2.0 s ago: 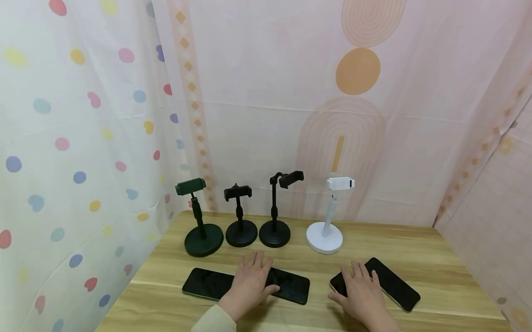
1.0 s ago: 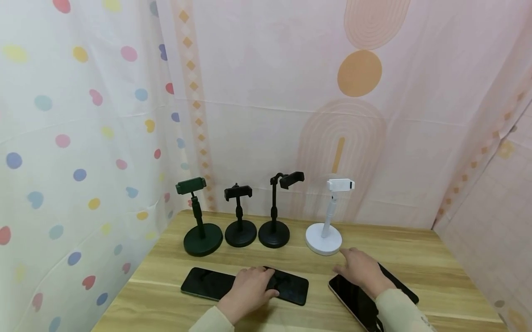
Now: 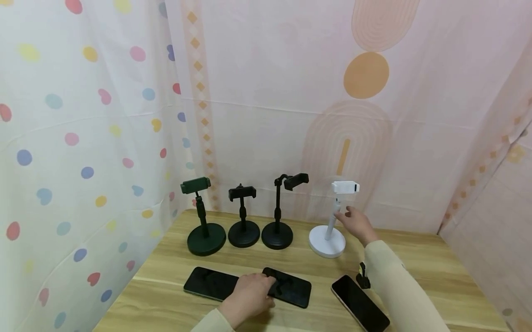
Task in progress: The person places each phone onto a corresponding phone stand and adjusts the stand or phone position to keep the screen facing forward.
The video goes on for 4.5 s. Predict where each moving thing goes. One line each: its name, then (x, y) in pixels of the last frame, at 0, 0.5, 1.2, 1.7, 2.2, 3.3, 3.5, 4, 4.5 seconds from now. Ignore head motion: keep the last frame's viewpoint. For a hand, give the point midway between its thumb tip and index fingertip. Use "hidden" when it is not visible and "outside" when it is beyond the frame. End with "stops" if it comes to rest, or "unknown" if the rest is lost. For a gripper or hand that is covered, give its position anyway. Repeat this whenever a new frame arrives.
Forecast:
left hand: (263, 292) (261, 295) (263, 298) (263, 299) (263, 301) stops
right hand: (328, 209) (321, 208) (319, 214) (316, 215) (321, 206) (321, 193) stops

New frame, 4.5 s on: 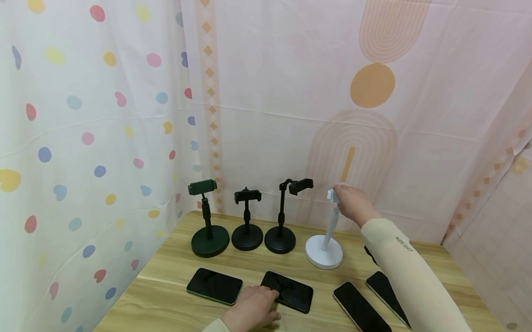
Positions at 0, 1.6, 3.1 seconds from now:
right hand: (324, 198) (345, 203) unknown

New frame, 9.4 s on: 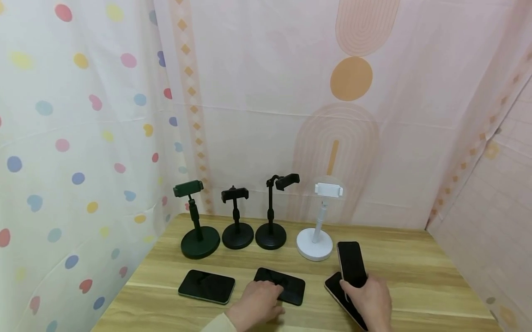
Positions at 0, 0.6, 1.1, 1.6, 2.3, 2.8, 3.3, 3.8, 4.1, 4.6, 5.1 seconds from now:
black smartphone: (353, 268) (346, 260) (341, 251) (338, 242) (334, 230) (336, 220) (337, 214) (332, 202) (332, 198) (330, 194) (331, 193)
left hand: (271, 302) (276, 276) (282, 251) (288, 232) (297, 207) (303, 193) (308, 188) stops
right hand: (339, 280) (333, 270) (328, 260) (324, 252) (321, 239) (321, 231) (322, 224) (315, 213) (315, 207) (312, 204) (315, 201)

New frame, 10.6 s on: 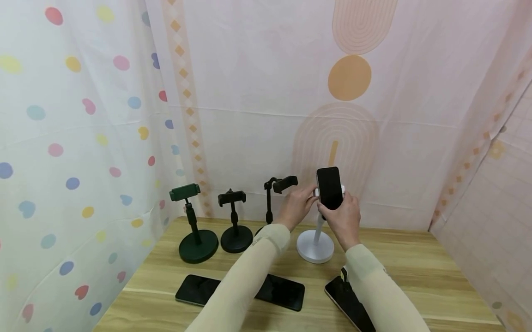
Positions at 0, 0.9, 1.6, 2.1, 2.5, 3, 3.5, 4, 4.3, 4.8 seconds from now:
left hand: (306, 193) (309, 189) (308, 190) (308, 191) (308, 191) (309, 191) (308, 191) (304, 197) (300, 200) (295, 211)
right hand: (316, 197) (316, 196) (323, 189) (322, 189) (324, 189) (322, 190) (322, 192) (328, 199) (329, 201) (330, 208)

